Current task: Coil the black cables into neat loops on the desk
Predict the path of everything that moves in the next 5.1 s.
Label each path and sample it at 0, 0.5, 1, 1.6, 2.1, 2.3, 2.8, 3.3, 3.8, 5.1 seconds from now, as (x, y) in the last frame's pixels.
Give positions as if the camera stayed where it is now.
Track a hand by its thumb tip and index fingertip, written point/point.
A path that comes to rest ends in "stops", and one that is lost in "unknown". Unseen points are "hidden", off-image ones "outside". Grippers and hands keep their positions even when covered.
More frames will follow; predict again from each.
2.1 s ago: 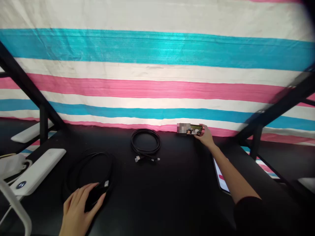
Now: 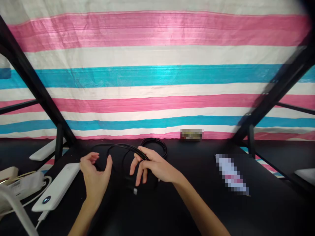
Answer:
thick black HDMI cable: (129, 164) (148, 135) (160, 139) (149, 148) (152, 155) (149, 153) (144, 158) (150, 160) (156, 149) (151, 144)
left hand: (111, 156)/(100, 152) (122, 116)/(109, 109) (123, 136)/(116, 144) (133, 129)/(129, 137) (138, 129)/(139, 134) (134, 128)/(136, 132) (132, 128)/(136, 129) (121, 134)/(120, 133) (114, 172)/(127, 155) (86, 127)/(94, 127)
right hand: (139, 165)/(138, 160) (173, 122)/(161, 125) (203, 117)/(196, 127) (167, 130)/(149, 135) (133, 163)/(136, 163) (133, 158)/(134, 159) (137, 154)/(143, 155) (160, 140)/(160, 138) (190, 128)/(190, 121) (217, 136)/(213, 142)

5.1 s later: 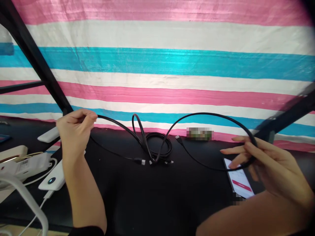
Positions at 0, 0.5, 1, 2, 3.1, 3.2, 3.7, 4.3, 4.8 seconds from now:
thick black HDMI cable: (160, 141) (168, 137) (163, 143) (160, 131) (148, 130) (147, 128) (127, 119) (142, 120) (153, 135)
left hand: (89, 114)/(98, 116) (134, 117)/(133, 120) (166, 139)/(160, 115) (151, 119)/(134, 131) (133, 111)/(118, 127) (130, 110)/(115, 127) (115, 107)/(103, 128) (117, 113)/(107, 135) (149, 121)/(143, 112)
right hand: (241, 141)/(232, 147) (201, 130)/(188, 118) (167, 135)/(161, 132) (179, 120)/(174, 121) (168, 127)/(168, 140) (167, 129)/(165, 137) (165, 150)/(163, 135) (161, 128)/(156, 112) (162, 124)/(170, 140)

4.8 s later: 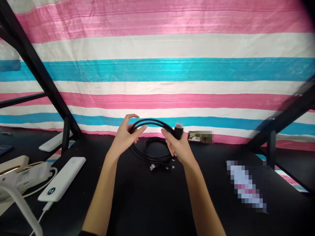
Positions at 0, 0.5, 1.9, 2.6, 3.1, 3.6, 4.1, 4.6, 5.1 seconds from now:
thick black HDMI cable: (152, 140) (152, 150) (158, 126) (163, 134) (173, 120) (165, 115) (167, 117) (157, 137) (155, 137)
left hand: (147, 127)/(141, 119) (152, 129)/(154, 136) (133, 113)/(140, 121) (143, 117)/(146, 130) (171, 137)/(171, 148) (151, 122)/(153, 134) (150, 122)/(149, 125) (143, 119)/(144, 113) (145, 121)/(144, 118)
right hand: (160, 129)/(168, 144) (156, 134)/(155, 129) (178, 121)/(182, 135) (178, 122)/(187, 129) (197, 123)/(196, 133) (184, 121)/(181, 115) (180, 121)/(183, 122) (169, 133)/(170, 135) (168, 130)/(168, 127)

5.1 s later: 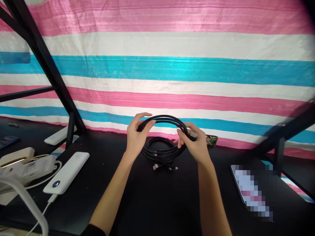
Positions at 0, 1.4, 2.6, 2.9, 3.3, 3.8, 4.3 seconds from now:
thick black HDMI cable: (163, 138) (185, 122) (163, 128) (166, 127) (165, 129) (169, 132) (172, 138)
left hand: (154, 120)/(152, 117) (164, 127)/(152, 123) (150, 121)/(138, 133) (153, 121)/(139, 133) (147, 112)/(141, 129) (149, 114)/(146, 133) (149, 119)/(155, 130)
right hand: (176, 131)/(177, 127) (212, 121)/(209, 121) (179, 123)/(182, 113) (188, 120)/(184, 115) (188, 120)/(181, 117) (193, 120)/(188, 117) (195, 124)/(191, 123)

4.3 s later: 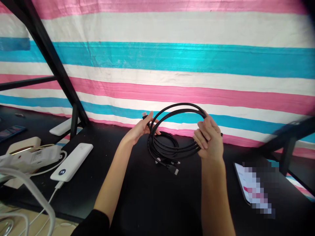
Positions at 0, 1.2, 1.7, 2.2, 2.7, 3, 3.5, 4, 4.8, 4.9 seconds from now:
thick black HDMI cable: (178, 132) (177, 131) (180, 137) (170, 137) (180, 125) (180, 124) (170, 130) (168, 133) (163, 142) (163, 142)
left hand: (154, 112)/(160, 124) (165, 118)/(163, 123) (173, 124)/(173, 117) (166, 118)/(163, 125) (147, 131)/(148, 127) (162, 130)/(165, 135) (158, 115)/(152, 128) (160, 130)/(156, 137) (151, 143)/(145, 152) (149, 142)/(142, 145)
right hand: (205, 118)/(200, 116) (196, 117)/(191, 117) (195, 122)/(192, 120) (184, 120)/(179, 116) (204, 115)/(194, 113) (210, 114)/(204, 125) (179, 120)/(176, 121) (174, 146)/(181, 152) (176, 147)/(181, 140) (176, 147)/(182, 144)

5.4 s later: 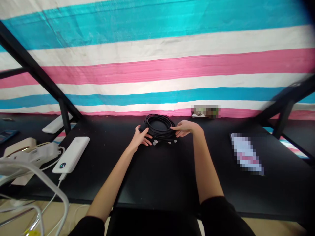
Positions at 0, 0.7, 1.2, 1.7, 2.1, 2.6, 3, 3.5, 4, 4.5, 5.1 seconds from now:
thick black HDMI cable: (158, 125) (137, 127) (128, 127) (130, 127) stops
left hand: (148, 128)/(140, 125) (122, 123)/(115, 123) (116, 127)/(117, 123) (117, 128)/(118, 123) (114, 123)/(115, 119) (101, 127)/(103, 124) (101, 126)/(102, 124) stops
right hand: (169, 128)/(174, 132) (146, 129)/(150, 130) (144, 125)/(146, 127) (143, 126)/(145, 123) (156, 127)/(161, 130) (162, 134)/(164, 129) stops

